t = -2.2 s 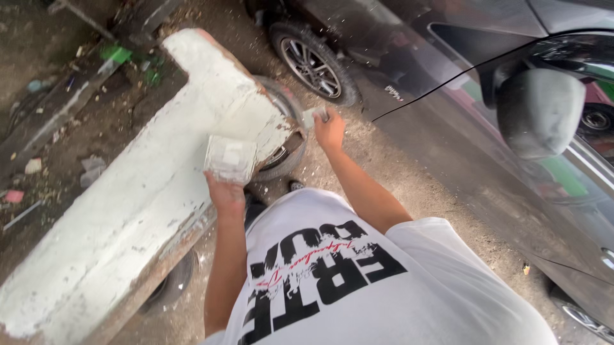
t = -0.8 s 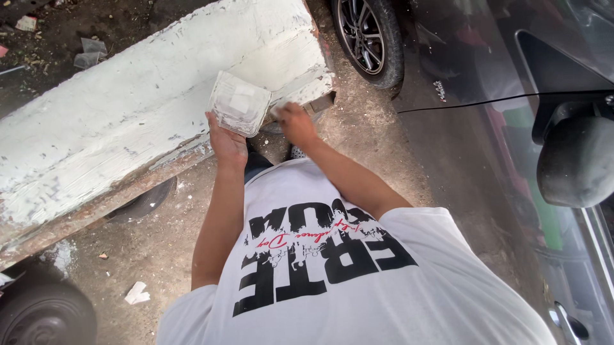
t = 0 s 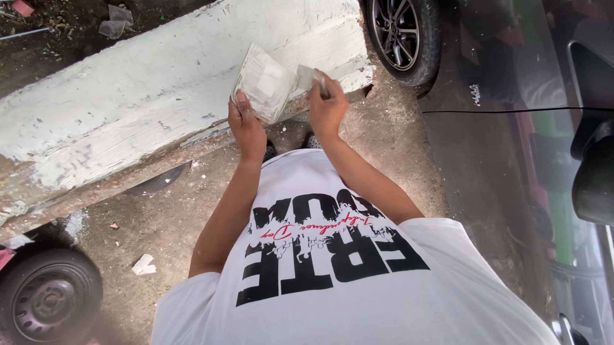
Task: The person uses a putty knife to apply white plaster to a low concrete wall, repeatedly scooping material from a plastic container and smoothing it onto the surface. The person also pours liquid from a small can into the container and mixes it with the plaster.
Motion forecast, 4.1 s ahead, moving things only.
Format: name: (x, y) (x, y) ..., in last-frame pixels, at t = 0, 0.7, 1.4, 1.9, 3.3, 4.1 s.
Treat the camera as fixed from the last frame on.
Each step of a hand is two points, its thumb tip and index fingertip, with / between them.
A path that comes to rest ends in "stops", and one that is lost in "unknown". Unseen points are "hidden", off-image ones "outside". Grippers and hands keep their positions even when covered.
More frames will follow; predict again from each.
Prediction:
clear square plastic tray: (264, 84) (270, 88) (266, 84) (278, 93) (277, 80) (269, 79)
small flat putty spreader: (310, 80) (295, 71) (283, 88) (303, 64) (321, 77) (303, 101)
left hand: (238, 97)/(247, 85) (250, 97)/(261, 91) (239, 89)/(255, 84) (252, 96)/(267, 91) (247, 87)/(264, 78) (234, 86)/(246, 78)
right hand: (315, 84)/(316, 71) (309, 76)/(297, 60) (303, 95)/(287, 87) (319, 67)/(309, 54) (335, 80)/(328, 71) (314, 98)/(307, 93)

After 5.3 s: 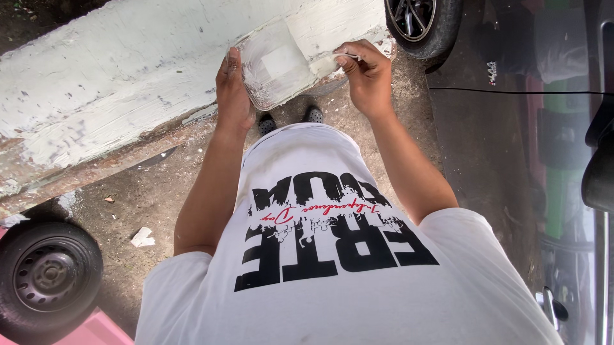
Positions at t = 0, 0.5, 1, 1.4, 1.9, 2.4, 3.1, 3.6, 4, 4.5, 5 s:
clear square plastic tray: (274, 65) (272, 69) (254, 67) (253, 61) (252, 63) (257, 65) (260, 59) (263, 55) stops
small flat putty spreader: (328, 63) (303, 87) (311, 77) (354, 65) (331, 72) (333, 67) (350, 76) (349, 75) (347, 55) (369, 38) (372, 42)
left hand: (233, 51)/(249, 47) (236, 54)/(254, 52) (219, 69)/(226, 58) (219, 66)/(230, 55) (219, 64)/(231, 54) (221, 58)/(235, 51) (221, 55)/(237, 47) (226, 50)/(240, 44) (229, 51)/(245, 45) (224, 53)/(239, 45) (226, 48)/(240, 43)
right hand: (337, 59)/(334, 53) (311, 83)/(306, 76) (322, 77)/(321, 71) (362, 73)/(354, 64) (345, 93)/(331, 84) (343, 80)/(329, 71) (359, 95)/(346, 80) (361, 92)/(344, 78) (357, 70)/(339, 53) (373, 52)/(359, 36) (375, 60)/(357, 44)

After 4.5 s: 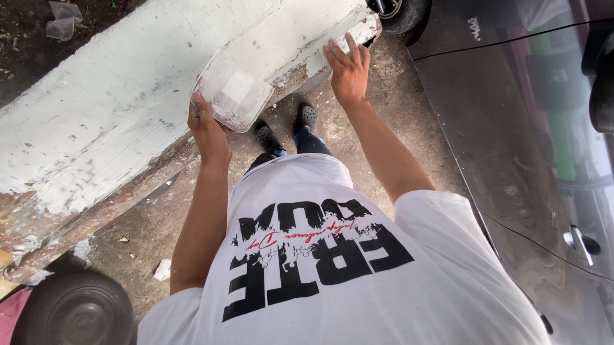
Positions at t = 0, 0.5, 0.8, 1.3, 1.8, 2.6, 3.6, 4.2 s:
clear square plastic tray: (233, 92) (235, 88) (231, 85) (242, 82) (241, 75) (299, 86) (242, 161) (179, 245)
small flat putty spreader: (337, 47) (340, 51) (337, 72) (335, 72) (340, 39) (345, 78) (295, 115) (213, 199)
left hand: (195, 96)/(210, 83) (197, 90)/(211, 81) (190, 89)/(206, 78) (205, 86)/(221, 77) (202, 87)/(214, 77) (263, 77)/(276, 68) (207, 167)/(220, 152) (142, 267)/(158, 255)
right hand: (344, 60)/(326, 48) (347, 67)/(327, 56) (347, 93)/(328, 81) (347, 88)/(324, 72) (358, 64)/(332, 46) (358, 92)/(358, 83) (307, 139)/(306, 128) (205, 216)/(205, 205)

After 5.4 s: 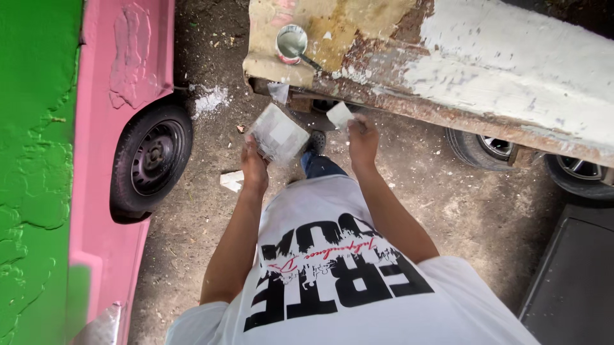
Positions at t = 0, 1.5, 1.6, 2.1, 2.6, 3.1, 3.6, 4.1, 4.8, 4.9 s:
clear square plastic tray: (277, 134) (299, 62) (305, 62) (310, 71) (313, 70) (305, 87) (327, 91) (351, 81) (355, 57) (353, 57)
small flat putty spreader: (340, 116) (376, 69) (376, 69) (376, 69) (376, 69) (376, 69) (376, 69) (376, 69) hidden hidden
green-handled knife: (306, 59) (306, 59) (352, 80) (386, 85) (383, 87) (379, 74) (396, 50) (389, 76) (381, 82) (378, 83)
left hand: (247, 137)/(254, 131) (268, 58)/(265, 54) (272, 57)/(270, 52) (265, 68)/(269, 65) (267, 76)/(256, 75) (262, 89)/(269, 86) (293, 102)/(301, 102) (321, 104)/(323, 97) (318, 79)/(321, 76) (318, 79)/(319, 77)
right hand: (351, 122)/(352, 117) (344, 94)/(356, 70) (355, 81)/(357, 74) (410, 96)/(406, 92) (406, 102)/(402, 98) (411, 75)/(404, 75) (431, 43)/(420, 43) (420, 72)/(412, 73) (412, 79)/(404, 79) (408, 80)/(401, 80)

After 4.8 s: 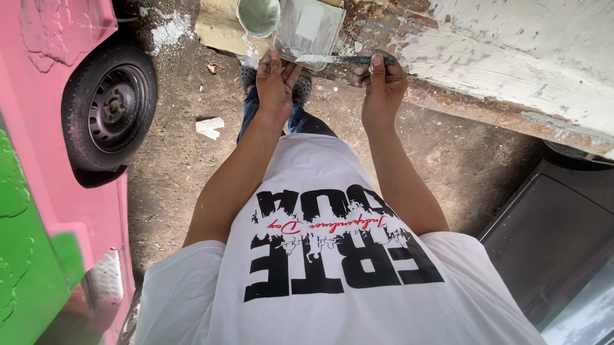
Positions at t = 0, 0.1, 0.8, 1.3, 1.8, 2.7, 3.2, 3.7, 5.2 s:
clear square plastic tray: (308, 31) (305, 30) (313, 51) stops
green-handled knife: (345, 59) (342, 60) (329, 38) (328, 40) (323, 47) (329, 34) (329, 35) (318, 45) (318, 72)
red and white putty can: (258, 14) (258, 14) (280, 30) (291, 33) (296, 24) (289, 4) (281, 8) (297, 35) (309, 45)
left hand: (274, 55)/(279, 51) (274, 55)/(276, 52) (279, 51)/(274, 5) (273, 54)/outside (281, 43)/outside (277, 25)/outside (274, 34)/outside (289, 60)/(299, 12) (288, 62)/(313, 16)
right hand: (378, 58)/(371, 56) (374, 58)/(367, 56) (347, 44)/(341, 38) (348, 49)/(345, 42) (351, 56)/(340, 52) (366, 51)/(355, 50) (352, 43)/(346, 39) (318, 48)/(322, 40) (323, 101)/(325, 93)

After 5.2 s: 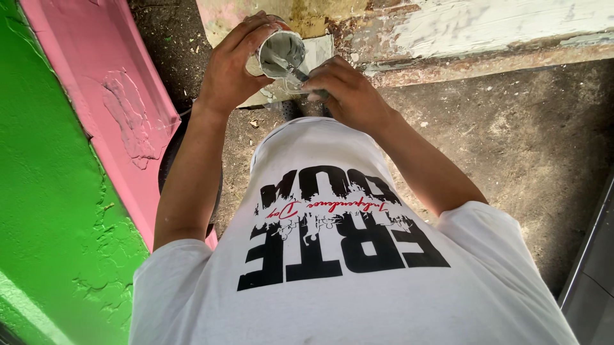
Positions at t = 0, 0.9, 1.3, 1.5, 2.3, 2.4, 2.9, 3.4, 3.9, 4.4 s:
green-handled knife: (296, 73) (309, 70) (309, 80) (315, 76) (320, 84) (324, 73) (332, 68) (317, 57) (325, 49) (322, 54)
red and white putty can: (278, 53) (284, 40) (288, 43) (293, 51) (298, 58) (296, 60) (299, 48) (279, 43) (274, 38) (282, 33)
left hand: (279, 76)/(274, 28) (283, 67)/(282, 15) (282, 72)/(293, 19) (284, 79)/(296, 28) (290, 86)/(305, 37) (287, 88)/(305, 36) (292, 74)/(308, 22) (269, 71)/(283, 20) (270, 61)/(281, 21) (271, 59)/(292, 15)
right hand: (311, 96)/(308, 88) (314, 86)/(310, 75) (315, 90)/(314, 79) (324, 91)/(318, 76) (322, 91)/(321, 81) (334, 88)/(330, 75) (332, 74)/(335, 68) (325, 64)/(325, 60) (324, 56)/(321, 49) (325, 53)/(321, 52)

